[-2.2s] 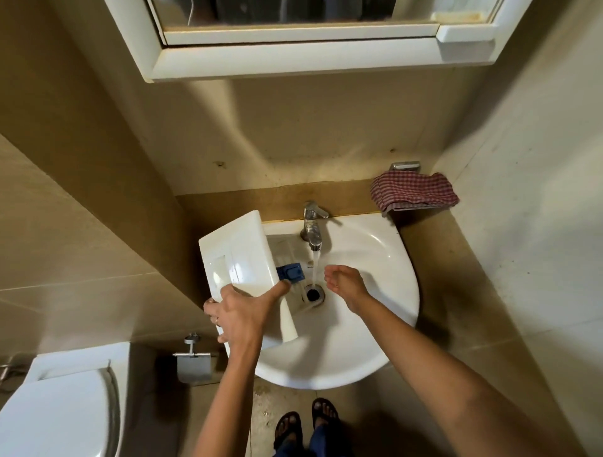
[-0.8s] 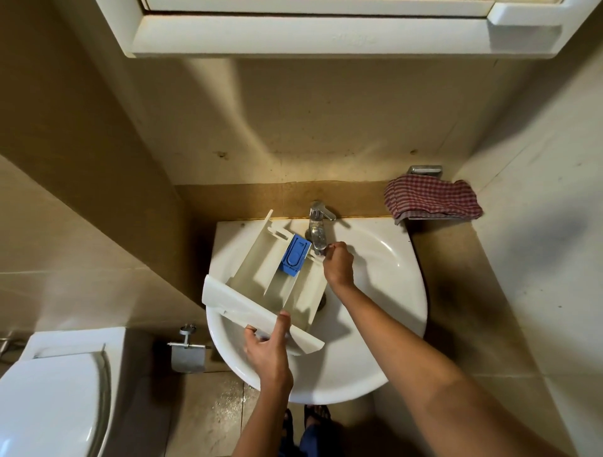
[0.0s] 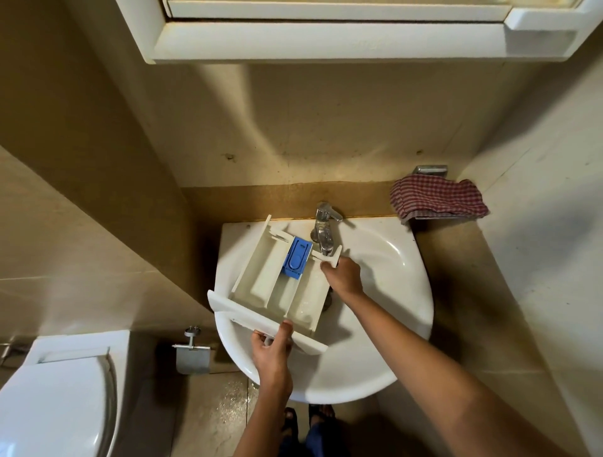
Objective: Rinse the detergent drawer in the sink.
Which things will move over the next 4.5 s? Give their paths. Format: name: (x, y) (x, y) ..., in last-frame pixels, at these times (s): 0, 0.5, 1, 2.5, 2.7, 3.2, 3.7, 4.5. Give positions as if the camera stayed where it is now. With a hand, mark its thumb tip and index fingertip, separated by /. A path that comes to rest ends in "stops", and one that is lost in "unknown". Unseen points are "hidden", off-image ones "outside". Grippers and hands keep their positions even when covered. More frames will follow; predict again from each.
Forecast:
white detergent drawer with blue insert: (280, 285) (282, 283) (283, 282) (283, 309) (301, 310) (319, 313) (323, 317) (314, 314)
left hand: (289, 322)/(278, 321) (300, 322)/(285, 320) (299, 320)/(283, 318) (300, 322)/(256, 320) (290, 317)/(271, 319) (279, 279)/(287, 310) (292, 275)/(289, 313) (291, 260)/(280, 296)
right hand: (324, 264)/(330, 263) (300, 294)/(307, 263) (318, 302)/(314, 289) (341, 286)/(339, 285) (340, 278)/(338, 289) (360, 300)/(357, 302) (373, 322)/(373, 323) (328, 261)/(319, 275)

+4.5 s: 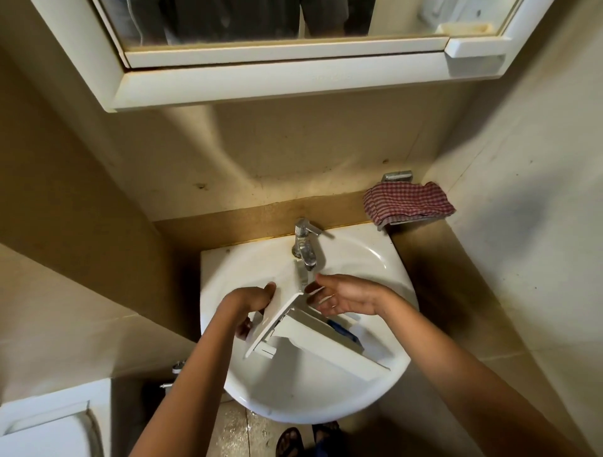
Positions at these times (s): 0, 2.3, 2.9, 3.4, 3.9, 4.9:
white detergent drawer with blue insert: (306, 332) (295, 328) (291, 306) (269, 328) (261, 323) (262, 329)
left hand: (276, 281)/(269, 319) (292, 300)/(277, 307) (319, 314)/(295, 300) (325, 374)/(300, 346) (312, 365)/(300, 344) (290, 412)/(303, 371)

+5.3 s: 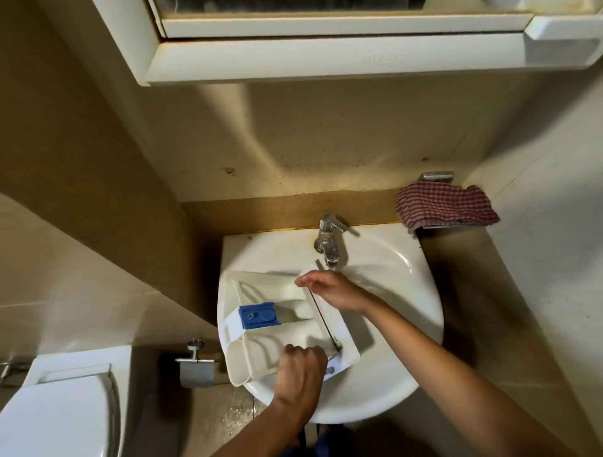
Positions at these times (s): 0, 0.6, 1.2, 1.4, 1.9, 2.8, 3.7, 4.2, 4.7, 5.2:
white detergent drawer with blue insert: (285, 322) (283, 313) (300, 313) (304, 316) (304, 308) (322, 303) (292, 300) (286, 306) (276, 319) (275, 283)
left hand: (302, 356)/(314, 351) (272, 406)/(290, 391) (284, 381)/(297, 377) (285, 375)/(296, 373) (286, 346)/(294, 353) (310, 338)/(303, 320) (295, 330)/(267, 321) (305, 339)/(259, 334) (294, 353)/(260, 346) (288, 311)/(265, 307)
right hand: (310, 286)/(298, 285) (328, 287)/(322, 263) (340, 298)/(351, 283) (320, 292)/(327, 259) (353, 291)/(358, 288) (382, 293)/(387, 291) (339, 275)/(336, 271) (332, 279)/(320, 267) (313, 274)/(308, 271) (323, 229)/(320, 228)

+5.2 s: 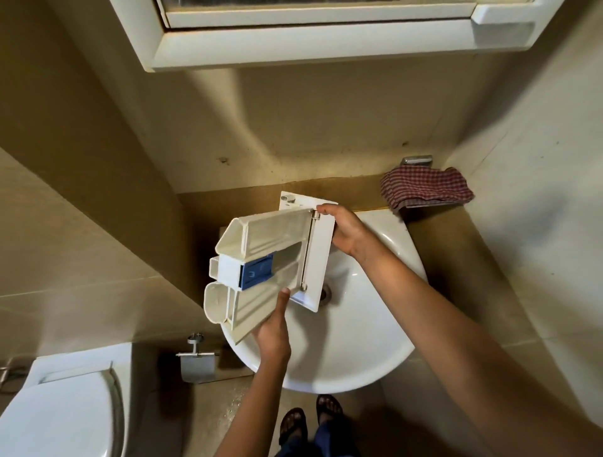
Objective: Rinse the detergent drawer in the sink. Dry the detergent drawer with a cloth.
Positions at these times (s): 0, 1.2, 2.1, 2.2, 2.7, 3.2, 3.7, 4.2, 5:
white detergent drawer with blue insert: (271, 264) (262, 272) (256, 261) (260, 260) (277, 245) (282, 238) (290, 250) (281, 264) (260, 251)
left hand: (284, 288)/(263, 288) (269, 304)/(244, 299) (238, 276)/(255, 284) (240, 279)/(262, 291) (250, 263)/(285, 291) (270, 266)/(287, 278) (265, 265)/(276, 275) (262, 270)/(272, 269) (250, 272)/(224, 262)
right hand: (315, 213)/(311, 211) (338, 215)/(334, 216) (331, 222)/(321, 220) (329, 217)/(324, 209) (331, 201)/(338, 195) (338, 191)/(346, 189) (350, 211)/(355, 206) (368, 255)/(366, 245) (402, 201)/(403, 183)

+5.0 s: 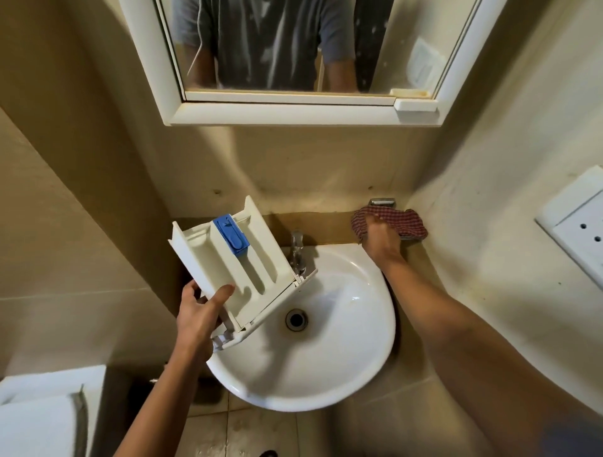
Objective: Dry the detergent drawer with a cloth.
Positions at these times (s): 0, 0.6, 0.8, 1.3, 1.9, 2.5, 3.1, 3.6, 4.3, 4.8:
white detergent drawer with blue insert: (240, 269) (234, 272) (212, 292) outside hidden hidden hidden hidden hidden hidden
red checkered cloth: (389, 222) (387, 201) (339, 221) (137, 343) hidden hidden hidden hidden hidden hidden
left hand: (230, 285)/(208, 277) (223, 286)/(203, 280) (200, 309)/(182, 304) outside unknown
right hand: (368, 235)/(369, 219) (397, 186)/(393, 187) (355, 197)/(349, 195) (142, 300)/(135, 302) unknown

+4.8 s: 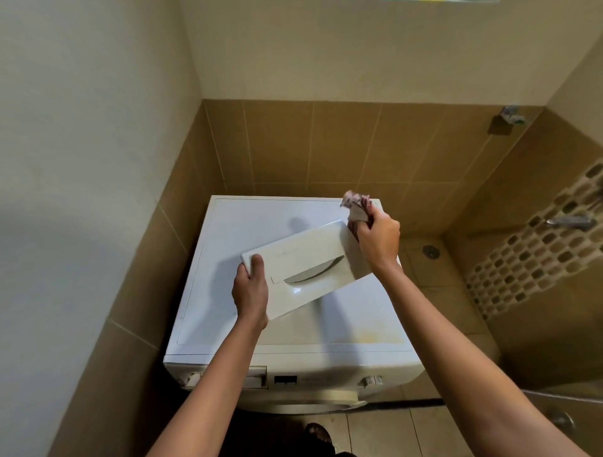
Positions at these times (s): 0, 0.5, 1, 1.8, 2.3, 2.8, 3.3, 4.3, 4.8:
red checkered cloth: (359, 215) (295, 248) (290, 263) (275, 266) (281, 266) (309, 266) (324, 262) (275, 263) (343, 263)
left hand: (254, 254)/(262, 267) (243, 251)/(250, 264) (237, 250)/(261, 264) (231, 250)/(264, 254) (249, 243)/(268, 258) (244, 242)/(258, 259) (243, 241)/(257, 258) (241, 228)/(273, 243) (256, 239)/(265, 253)
right hand: (362, 215)/(357, 212) (296, 229)/(301, 233) (280, 268)/(264, 245) (264, 277)/(256, 248) (260, 282)/(263, 249) (289, 288)/(294, 273) (304, 274)/(307, 274) (258, 242)/(257, 222) (347, 228)/(346, 234)

